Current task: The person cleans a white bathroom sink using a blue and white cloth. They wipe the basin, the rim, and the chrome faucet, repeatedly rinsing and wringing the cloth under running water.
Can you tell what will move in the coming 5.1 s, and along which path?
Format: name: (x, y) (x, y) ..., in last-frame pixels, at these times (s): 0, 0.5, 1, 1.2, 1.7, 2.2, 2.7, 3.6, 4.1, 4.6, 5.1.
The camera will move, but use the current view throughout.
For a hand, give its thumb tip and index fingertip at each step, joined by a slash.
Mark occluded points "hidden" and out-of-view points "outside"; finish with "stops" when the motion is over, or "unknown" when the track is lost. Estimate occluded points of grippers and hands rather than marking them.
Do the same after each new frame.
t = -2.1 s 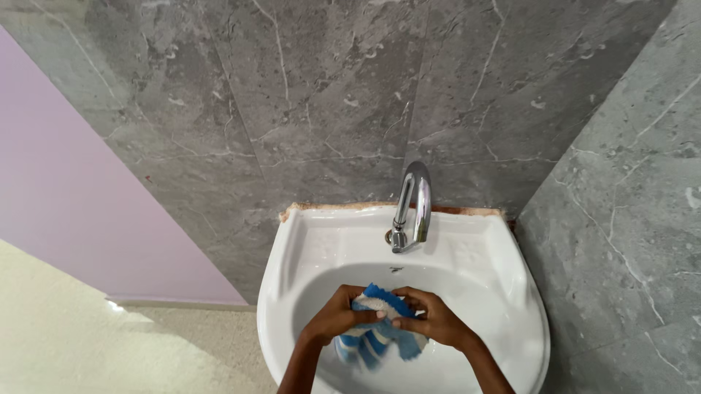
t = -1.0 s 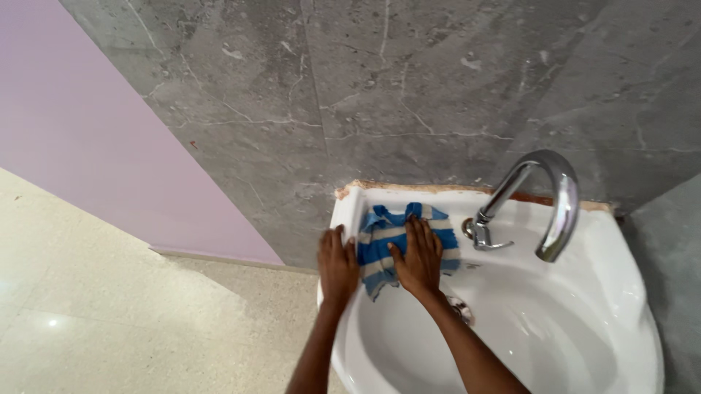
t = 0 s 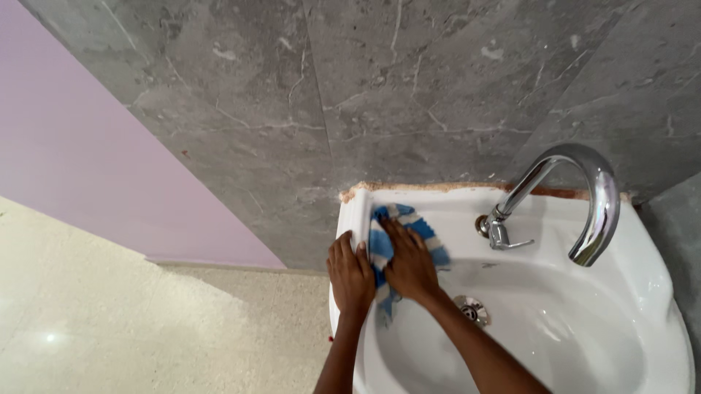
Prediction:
blue and white striped cloth: (403, 246) (434, 245) (447, 242) (432, 240) (432, 245) (442, 256) (408, 261) (393, 269) (379, 256) (366, 261) (370, 275)
left hand: (359, 244)/(350, 234) (360, 244)/(349, 233) (363, 244)/(353, 234) (363, 243)/(352, 233) (360, 246)/(350, 236) (364, 249)/(353, 238) (362, 252)/(352, 241) (364, 243)/(353, 231) (348, 247)/(328, 233) (349, 273)/(328, 253) (378, 260)/(341, 243)
right hand: (394, 265)/(386, 222) (424, 242)/(435, 222) (438, 243)/(450, 219) (418, 241)/(438, 221) (418, 244)/(437, 222) (437, 259)/(452, 230) (386, 265)/(391, 241) (377, 287)/(383, 250) (350, 253)/(363, 223) (356, 255)/(367, 221) (340, 281)/(351, 252)

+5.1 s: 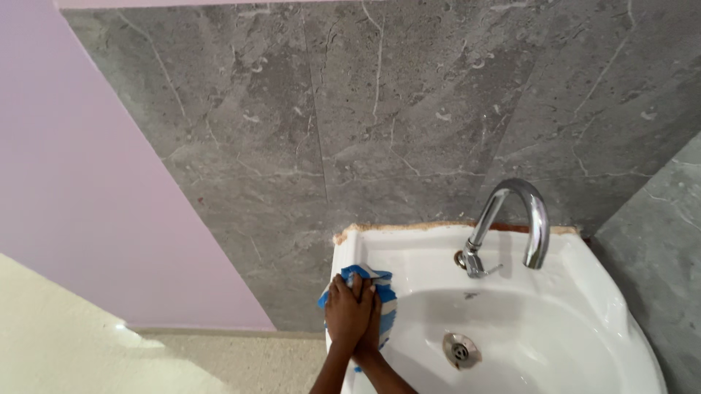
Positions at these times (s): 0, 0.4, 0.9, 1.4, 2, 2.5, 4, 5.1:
blue and white striped cloth: (363, 301) (362, 284) (366, 323) (369, 304) (371, 275) (368, 300) (371, 335) outside
left hand: (370, 285)/(336, 273) (368, 260)/(344, 262) (366, 308)/(333, 296) (375, 286)/(345, 280) (373, 246)/(366, 251) (373, 285)/(354, 276) (381, 312)/(323, 299) outside
right hand: (336, 310)/(345, 282) (337, 285)/(344, 271) (337, 337)/(345, 301) (380, 297)/(372, 282) (344, 270)/(359, 248) (341, 312)/(348, 284) (340, 338)/(384, 310) outside

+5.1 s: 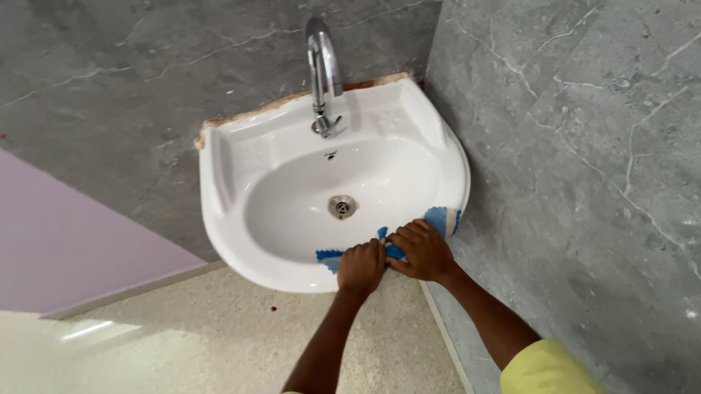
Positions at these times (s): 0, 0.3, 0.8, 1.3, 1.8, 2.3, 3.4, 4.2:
blue and white striped cloth: (389, 245) (412, 224) (421, 223) (394, 249) (339, 267) (277, 266) (345, 245) (328, 253)
left hand: (384, 250)/(376, 254) (414, 220)/(407, 226) (419, 218)/(409, 221) (397, 250)/(396, 230) (333, 269)/(329, 273) (279, 260)/(272, 270) (351, 251)/(340, 233) (329, 261)/(318, 248)
right hand: (388, 259)/(393, 241) (419, 220)/(414, 209) (424, 213)/(419, 205) (404, 242)/(401, 227) (346, 257)/(354, 265) (291, 262)/(302, 273) (350, 250)/(350, 227) (336, 262)/(337, 242)

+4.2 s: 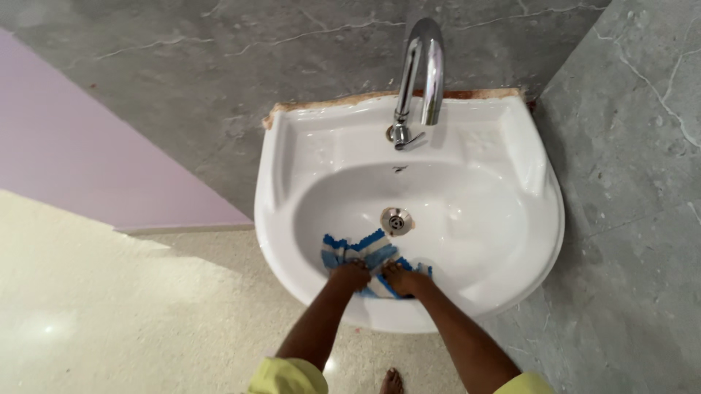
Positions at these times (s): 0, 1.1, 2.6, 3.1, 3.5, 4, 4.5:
blue and white striped cloth: (375, 268) (356, 236) (436, 227) (465, 220) (463, 189) (451, 169) (388, 176)
left hand: (373, 280)/(365, 259) (342, 238)/(355, 217) (442, 253)/(434, 217) (470, 234)/(464, 201) (455, 190)/(458, 158) (442, 169)/(446, 138) (376, 190)/(380, 167)
right hand: (381, 282)/(386, 257) (346, 242)/(362, 223) (437, 235)/(434, 210) (476, 227)/(468, 197) (472, 185)/(472, 156) (448, 174)/(457, 141) (401, 188)/(396, 165)

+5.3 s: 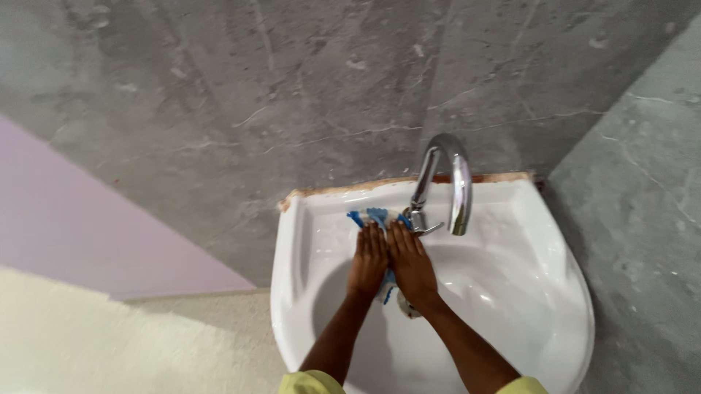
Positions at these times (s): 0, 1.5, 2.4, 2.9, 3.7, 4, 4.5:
blue and white striped cloth: (382, 243) (497, 243) (484, 243) (477, 240) (487, 234) (513, 248) (485, 259)
left hand: (381, 252)/(379, 226) (490, 240)/(497, 213) (472, 239)/(485, 206) (437, 271)/(447, 232) (413, 268)/(435, 247) (416, 267)/(450, 234) (415, 270)/(440, 241)
right hand: (394, 256)/(386, 227) (491, 259)/(513, 209) (474, 245)/(490, 202) (500, 217)/(498, 201) (478, 212)/(474, 197) (515, 215)/(515, 204) (492, 252)/(485, 231)

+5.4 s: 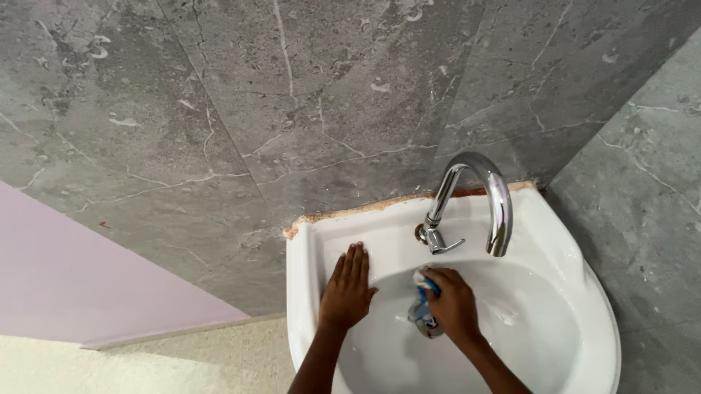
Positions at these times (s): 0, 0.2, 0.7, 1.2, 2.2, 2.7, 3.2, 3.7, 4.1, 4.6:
blue and white striped cloth: (425, 295) (404, 274) (408, 253) (387, 253) (365, 245) (356, 248) (366, 255) (386, 254) (393, 252) (346, 263)
left hand: (378, 285)/(362, 248) (377, 286)/(362, 249) (378, 284)/(364, 248) (378, 284)/(364, 251) (371, 285)/(363, 254) (374, 287)/(363, 257) (370, 287)/(365, 262) (378, 290)/(371, 257) (326, 270)/(312, 251) (309, 262)/(295, 251)
right hand: (430, 283)/(425, 262) (410, 251)/(401, 234) (413, 211)/(412, 210) (391, 268)/(383, 249) (367, 247)/(355, 227) (353, 246)/(331, 225) (359, 252)/(341, 240) (380, 246)/(374, 232) (390, 257)/(391, 239) (330, 269)/(330, 254)

